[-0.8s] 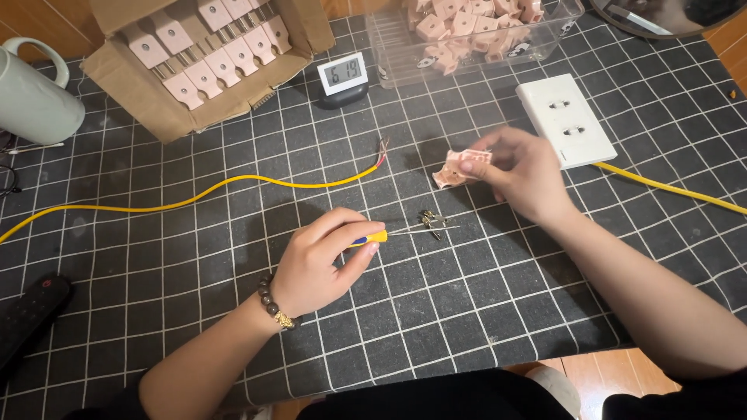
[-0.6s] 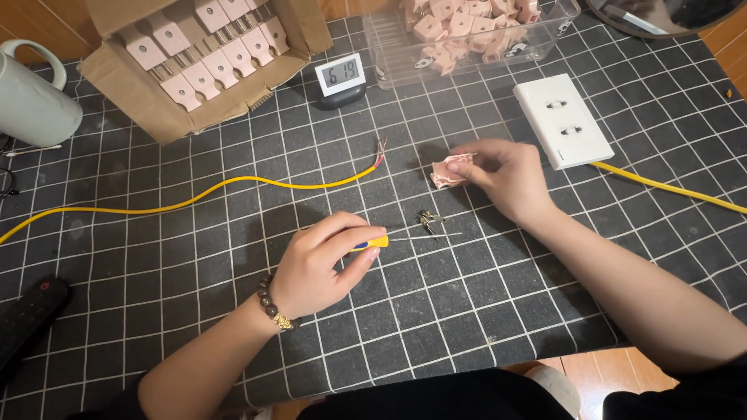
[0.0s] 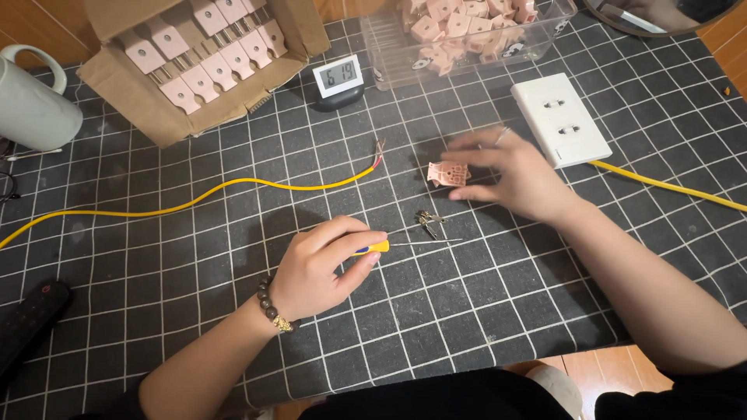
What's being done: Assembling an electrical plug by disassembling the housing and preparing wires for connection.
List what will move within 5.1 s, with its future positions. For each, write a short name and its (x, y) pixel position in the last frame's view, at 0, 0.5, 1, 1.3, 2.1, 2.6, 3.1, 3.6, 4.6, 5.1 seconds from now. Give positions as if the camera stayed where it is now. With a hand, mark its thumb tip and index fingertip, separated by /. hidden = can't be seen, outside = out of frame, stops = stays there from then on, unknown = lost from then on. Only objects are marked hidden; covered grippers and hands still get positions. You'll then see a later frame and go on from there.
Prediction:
yellow and blue screwdriver: (382, 246) (382, 249) (382, 248) (362, 225) (364, 227) (363, 227) (361, 222) (364, 229) stops
open pink plug housing: (448, 174) (450, 174) (474, 146) stops
small metal plug prong: (430, 217) (430, 217) (430, 217) (430, 217) (435, 207) (446, 190) (457, 188) (451, 199) (452, 196) (446, 201)
left hand: (374, 252)/(385, 240) (376, 255)/(385, 242) (376, 255)/(385, 243) (357, 232)/(367, 215) (361, 236)/(368, 219) (359, 235)/(366, 216) (353, 227)/(362, 214) (356, 233)/(368, 234) (362, 237)/(373, 221) (352, 229)/(365, 219)
right hand: (447, 191)/(443, 155) (453, 189)/(442, 169) (468, 165)/(482, 126) (453, 187)/(452, 170) (447, 212)/(443, 199) (442, 195)/(437, 187) (456, 191)/(447, 185) (453, 201)/(444, 198) (446, 203)/(445, 199) (441, 207)/(440, 202)

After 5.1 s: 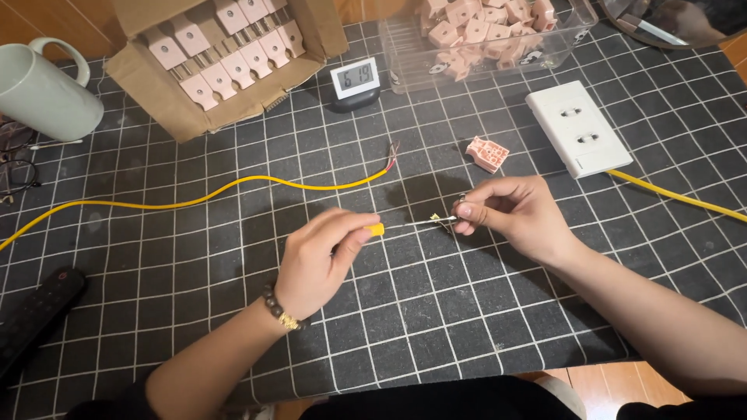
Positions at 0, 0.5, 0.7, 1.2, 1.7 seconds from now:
yellow and blue screwdriver: (377, 230) (376, 234) (378, 229) (363, 213) (370, 220)
left hand: (364, 229)/(377, 219) (370, 230)/(376, 217) (372, 231)/(384, 214) (367, 218)/(368, 204) (372, 226)/(373, 213)

